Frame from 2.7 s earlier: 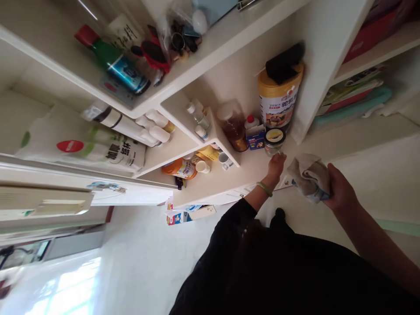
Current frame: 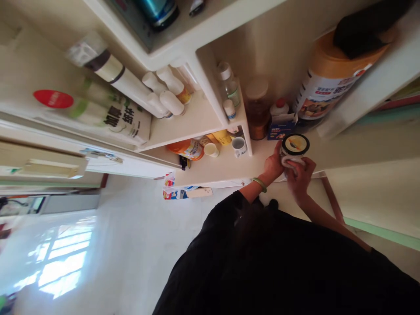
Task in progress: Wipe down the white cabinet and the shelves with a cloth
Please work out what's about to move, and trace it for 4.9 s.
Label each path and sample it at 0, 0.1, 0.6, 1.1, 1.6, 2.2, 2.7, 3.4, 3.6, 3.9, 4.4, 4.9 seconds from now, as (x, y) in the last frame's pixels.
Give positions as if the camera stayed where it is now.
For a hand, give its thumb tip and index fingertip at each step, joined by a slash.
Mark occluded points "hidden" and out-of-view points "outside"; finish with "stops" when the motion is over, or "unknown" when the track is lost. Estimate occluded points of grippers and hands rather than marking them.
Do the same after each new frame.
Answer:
white-grey cleaning cloth: (293, 164) (293, 164) (271, 179) (255, 184) (244, 171) (241, 170) (260, 167) (271, 156) (270, 153) (314, 148) (315, 146) (291, 150)
glass jar with black and yellow lid: (293, 150) (294, 148) (259, 166) (222, 159) (222, 147) (223, 145) (220, 144) stops
small blue box: (281, 128) (281, 128) (281, 128) (281, 128) (281, 128) (281, 128) (281, 128) (281, 128) (281, 128) (281, 128) (281, 131) (261, 158)
left hand: (286, 160)/(279, 142) (285, 159)/(278, 142) (257, 176)/(248, 159) (228, 168)/(214, 156) (228, 156)/(213, 147) (226, 156)/(215, 144) (221, 167)/(213, 159) (244, 168)/(246, 163) (259, 163)/(262, 156) (274, 145)/(269, 128) (276, 137)/(274, 125) (254, 165)/(252, 158)
right hand: (290, 167)/(287, 161) (291, 167)/(288, 162) (273, 181)/(268, 177) (247, 177)/(247, 167) (233, 169)/(236, 153) (232, 167)/(233, 155) (253, 165)/(255, 158) (263, 155)/(257, 149) (266, 155)/(259, 149) (310, 154)/(303, 147) (312, 155)/(304, 146) (275, 157)/(262, 154)

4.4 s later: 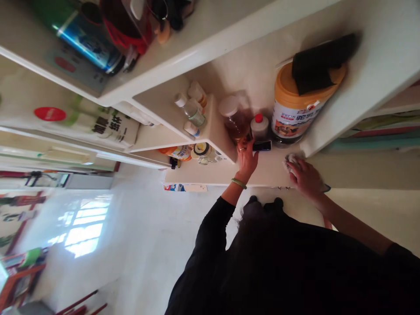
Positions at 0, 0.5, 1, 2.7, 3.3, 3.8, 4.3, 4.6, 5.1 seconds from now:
white-grey cleaning cloth: (295, 164) (271, 165) (266, 154) hidden (289, 157) (294, 166) (330, 173) (317, 166) outside
small blue box: (261, 146) (232, 173) (230, 173) (248, 156) (259, 146) (261, 143) stops
left hand: (256, 151)/(254, 139) (225, 177)/(223, 171) (223, 178)/(221, 170) (241, 158)/(240, 150) (253, 145)/(252, 138) (258, 141)/(252, 129) (252, 154)/(245, 141) (259, 160)/(258, 147) (325, 152)/(350, 133)
right hand: (290, 172)/(286, 162) (255, 169)/(245, 164) (263, 162)/(258, 154) unknown

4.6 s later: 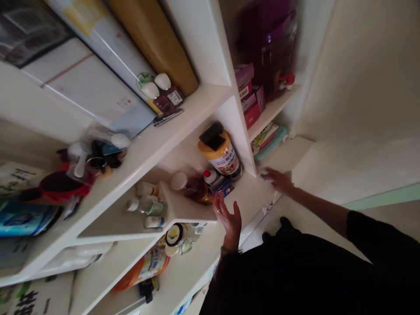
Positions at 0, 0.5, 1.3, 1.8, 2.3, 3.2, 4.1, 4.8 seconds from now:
white-grey cleaning cloth: (268, 175) (297, 135) (266, 123) (251, 141) (260, 128) (256, 121) (293, 99) (294, 99)
left hand: (231, 201)/(223, 192) (254, 168)/(251, 154) (261, 105)/(265, 101) (259, 98)/(263, 98) (254, 96)/(263, 89) (252, 89)/(261, 87) (252, 108)/(260, 105) (252, 113)/(259, 103)
right hand: (275, 178)/(263, 175) (299, 136)/(289, 128) (272, 127)/(259, 122) (256, 140)/(248, 143) (265, 129)/(256, 130) (250, 118)/(252, 124) (297, 95)/(286, 93) (298, 90)/(288, 93)

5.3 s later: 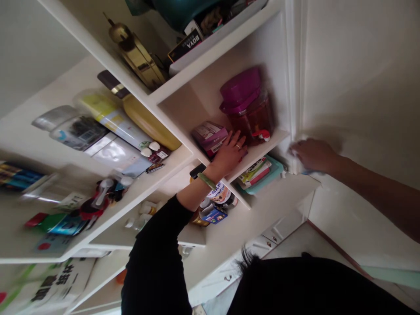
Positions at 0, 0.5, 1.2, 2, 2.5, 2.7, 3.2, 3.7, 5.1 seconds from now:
white-grey cleaning cloth: (299, 156) (323, 193) (257, 178) (208, 164) (234, 195) (246, 197) (291, 202) (285, 120) hidden
left hand: (239, 158)/(248, 149) (288, 196)/(282, 177) (247, 190)/(242, 181) (228, 200)/(207, 187) (249, 221)/(245, 206) (255, 230)/(258, 219) (286, 212)/(277, 208) (260, 119)/(252, 109) (262, 104)/(231, 93)
right hand: (294, 151)/(292, 154) (309, 183)/(312, 189) (255, 170)/(252, 167) (210, 177)/(207, 173) (234, 206)/(233, 207) unknown

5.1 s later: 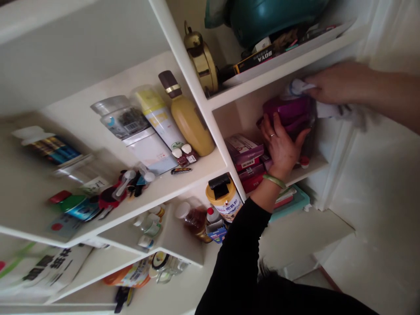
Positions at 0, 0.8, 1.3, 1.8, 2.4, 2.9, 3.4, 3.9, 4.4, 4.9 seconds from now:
white-grey cleaning cloth: hidden hidden (342, 98) (305, 96) (308, 91) (254, 115) (242, 109) (216, 124) (188, 80) (180, 68)
left hand: (306, 127)/(275, 109) (304, 129)/(277, 111) (301, 129)/(272, 112) (292, 132)/(272, 112) (294, 132)/(273, 112) (302, 145)/(302, 134) (221, 145)/(194, 115) (191, 150)/(185, 120) (198, 149)/(183, 120) (197, 147)/(170, 127)

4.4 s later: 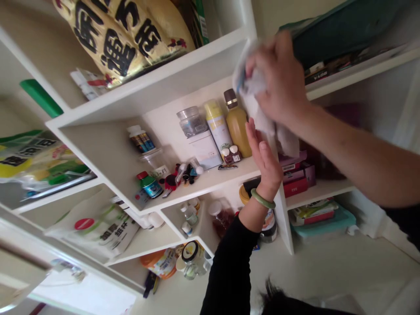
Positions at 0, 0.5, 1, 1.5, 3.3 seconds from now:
white-grey cleaning cloth: (256, 92) (253, 84) (295, 168) (377, 96) outside
left hand: (255, 144)/(244, 122) (251, 143)/(232, 126) (246, 143)/(236, 122) (282, 131)/(254, 112) (288, 137)/(257, 114)
right hand: (252, 96)/(245, 82) (252, 98)/(242, 90) (289, 159)/(277, 150) (369, 99)/(360, 94) outside

